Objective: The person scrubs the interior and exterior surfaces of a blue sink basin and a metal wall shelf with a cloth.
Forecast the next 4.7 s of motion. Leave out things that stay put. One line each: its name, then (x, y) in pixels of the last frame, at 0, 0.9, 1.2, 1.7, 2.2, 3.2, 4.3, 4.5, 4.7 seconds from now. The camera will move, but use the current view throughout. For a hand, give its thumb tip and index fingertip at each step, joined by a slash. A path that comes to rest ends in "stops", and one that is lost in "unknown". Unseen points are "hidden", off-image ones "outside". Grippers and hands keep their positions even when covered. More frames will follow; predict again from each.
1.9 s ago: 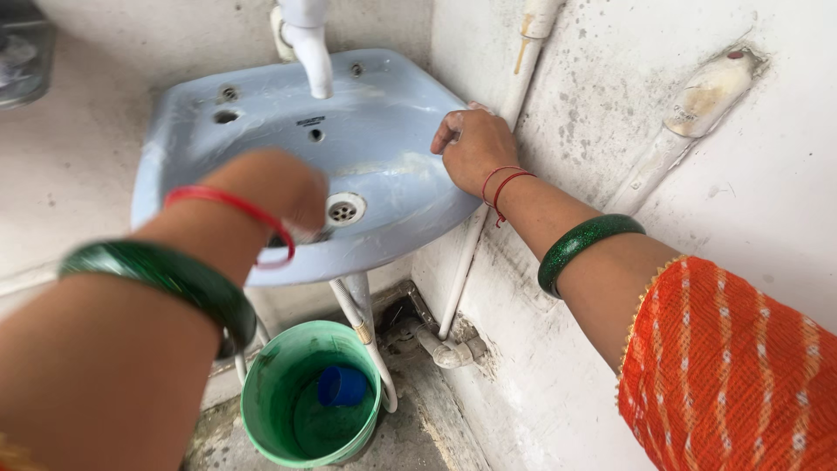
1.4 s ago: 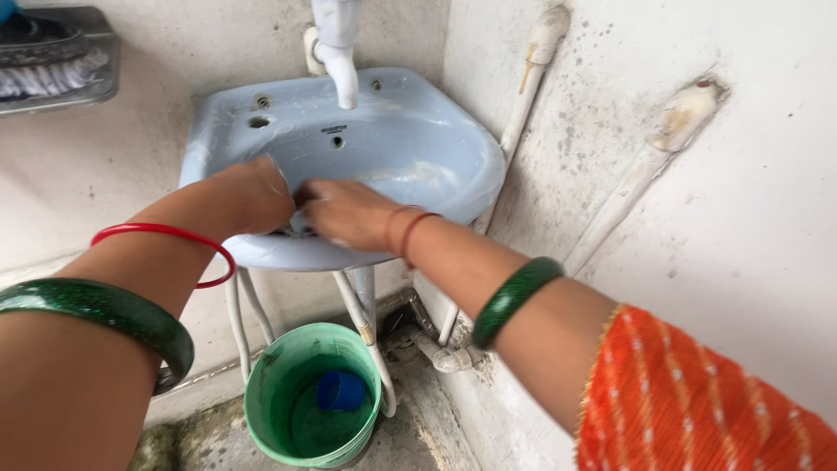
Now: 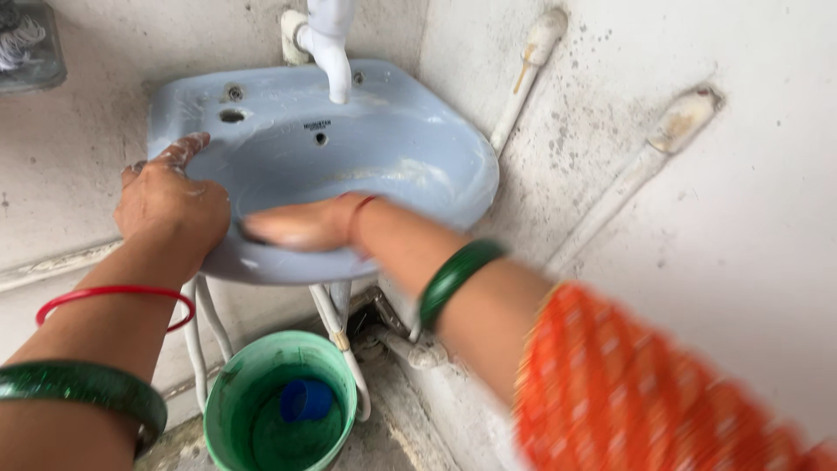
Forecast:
grey-green scrubbing cloth: (251, 234) (258, 210) (247, 183) (257, 190) (274, 159) (308, 95) (469, 136) (484, 146) (475, 169)
left hand: (197, 205)/(203, 141) (211, 190)/(149, 127) (209, 175)/(158, 134) (217, 178)/(163, 127) (235, 208)/(208, 132) (241, 205)/(209, 135) (219, 197)/(208, 135) (213, 207)/(202, 143) (216, 203)/(201, 149)
right hand: (252, 230)/(250, 243) (267, 215)/(259, 206) (264, 195)/(266, 152) (269, 204)/(253, 174) (301, 207)/(305, 179) (281, 177)/(294, 94) (446, 205)/(458, 156) (444, 198)/(466, 167) (418, 218)/(447, 199)

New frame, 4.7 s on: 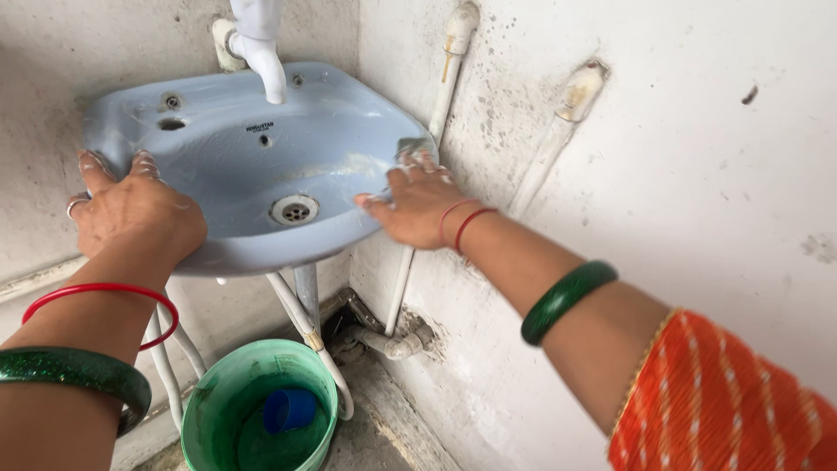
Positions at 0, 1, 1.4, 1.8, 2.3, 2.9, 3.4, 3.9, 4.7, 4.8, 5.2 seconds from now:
grey-green scrubbing cloth: (413, 152) (275, 208) (192, 242) (250, 219) (151, 193) hidden hidden hidden hidden hidden (110, 142)
left hand: (162, 205)/(142, 154) (144, 219)/(145, 168) (165, 191)/(166, 177) (241, 189)/(231, 171) (228, 216)/(213, 197) (172, 196)/(93, 124) (183, 205)/(148, 184) (181, 188)/(126, 165) (188, 180)/(135, 158) (207, 161)/(195, 156) (187, 196)/(107, 123)
right hand: (362, 202)/(392, 183) (422, 235)/(394, 175) (256, 321)/(224, 216) (249, 250)/(280, 196) (274, 293)/(287, 255) (226, 299)/(224, 271) (240, 293)/(271, 273) (236, 296)/(242, 272) (214, 291)/(221, 249) (212, 293)/(219, 249) (215, 293)/(228, 257)

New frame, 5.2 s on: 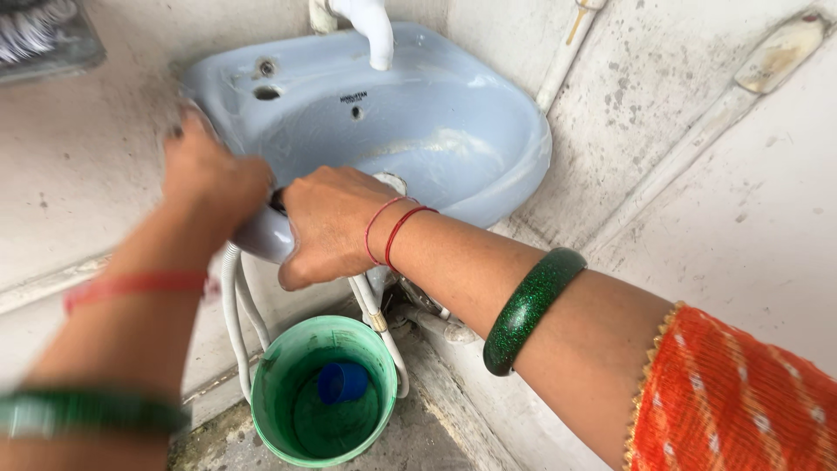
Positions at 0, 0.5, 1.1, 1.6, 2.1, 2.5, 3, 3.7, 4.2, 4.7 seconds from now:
grey-green scrubbing cloth: (180, 107) hidden hidden hidden (197, 112) (293, 193) (225, 172) hidden hidden hidden
left hand: (257, 168)/(176, 86) (276, 173)/(213, 64) (256, 183)/(180, 121) (278, 129)/(178, 90) (253, 169)/(233, 116) (271, 189)/(260, 118) (199, 155)/(184, 153) (305, 187)/(305, 199) (280, 114)/(289, 132) (323, 187)/(304, 212)
right hand: (304, 278)/(311, 238) (300, 278)/(300, 233) (305, 292)/(317, 273) (306, 299)/(305, 253) (279, 278)/(301, 246) (302, 277)/(282, 136) (229, 209)/(248, 176) (458, 159)/(445, 168) (291, 256)/(290, 221) (486, 230)/(446, 171)

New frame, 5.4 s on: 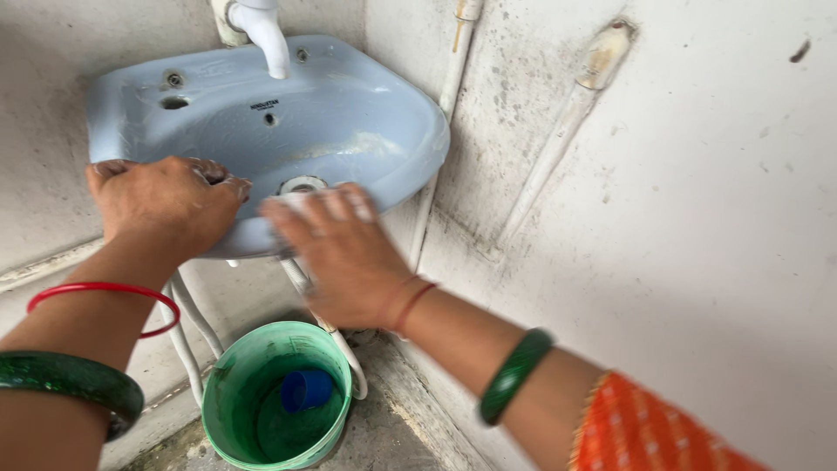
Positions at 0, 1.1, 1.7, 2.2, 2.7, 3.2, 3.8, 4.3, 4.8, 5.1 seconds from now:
grey-green scrubbing cloth: hidden (201, 247) (232, 236) (254, 229) (241, 229) (230, 230) (204, 102) (180, 105) (201, 100) (224, 89)
left hand: (236, 188)/(212, 207) (206, 128)/(233, 176) (219, 170)/(213, 170) (199, 170)/(221, 149) (172, 185)/(153, 116) (201, 196)/(155, 122) (195, 189)/(156, 118) (189, 184)/(167, 112) (192, 182)/(182, 114) (202, 182)/(177, 112)
right hand: (316, 279)/(272, 204) (241, 283)/(213, 222) (447, 196)/(415, 163) (224, 223)/(250, 243) (384, 202)/(396, 203) (250, 221)/(218, 224) (272, 185)/(217, 112) (215, 211)/(182, 118) (229, 208)/(221, 107) (272, 190)/(230, 94)

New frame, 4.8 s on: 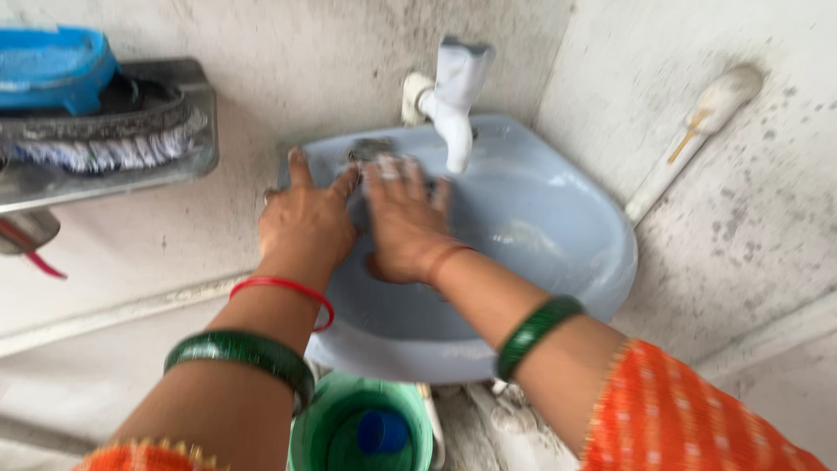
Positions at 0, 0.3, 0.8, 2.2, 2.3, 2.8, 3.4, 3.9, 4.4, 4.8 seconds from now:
grey-green scrubbing cloth: (373, 154) (395, 146) (370, 148) (469, 156) (485, 133) (394, 154) (370, 154) (427, 143) (428, 165) (411, 170)
right hand: (377, 259)/(387, 161) (419, 247)/(398, 150) (410, 247)/(382, 157) (450, 231)/(445, 150) (489, 221)/(480, 137) (422, 248)/(392, 159) (394, 245)/(367, 160) (417, 243)/(425, 156) (441, 234)/(427, 153) (421, 198)/(404, 165)

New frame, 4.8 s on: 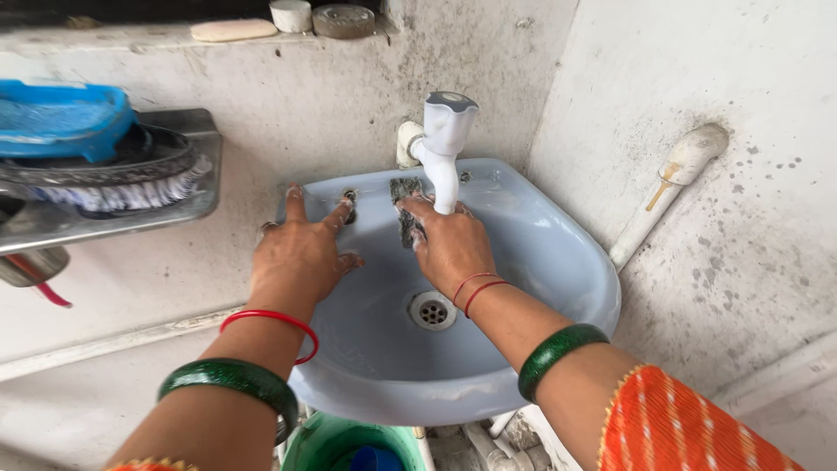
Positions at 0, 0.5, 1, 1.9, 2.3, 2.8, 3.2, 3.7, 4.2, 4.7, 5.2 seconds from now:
grey-green scrubbing cloth: (409, 209) (333, 200) (217, 183) (290, 179) (440, 242) (511, 298) (486, 312) (266, 225) (168, 192) (202, 148) (175, 203)
blue plastic soap dish: (60, 120) (60, 120) (80, 127) (110, 87) (339, 181) (438, 301) (418, 311) (378, 320) (378, 320) hidden hidden
black scrub brush with white bristles: (107, 175) (107, 175) (150, 190) (196, 171) (375, 241) (469, 327) (440, 350) (367, 377) (367, 377) hidden hidden
left hand: (357, 266)/(346, 204) (309, 249)/(310, 227) (137, 181)/(82, 116) (144, 134)/(95, 121) (349, 188)/(316, 186) (406, 318)/(404, 309) (375, 311)/(384, 308) (208, 256)/(164, 167) (163, 253)/(158, 168) (167, 220)/(164, 158) (187, 248)/(146, 154)
right hand: (418, 236)/(403, 204) (343, 183)/(341, 179) (159, 117)/(213, 159) (281, 143)/(277, 142) (439, 213)/(444, 211) (508, 271)/(512, 282) (474, 296)/(489, 293) (278, 217)/(261, 195) (185, 213)/(169, 195) (210, 152)/(198, 143) (173, 242)/(193, 207)

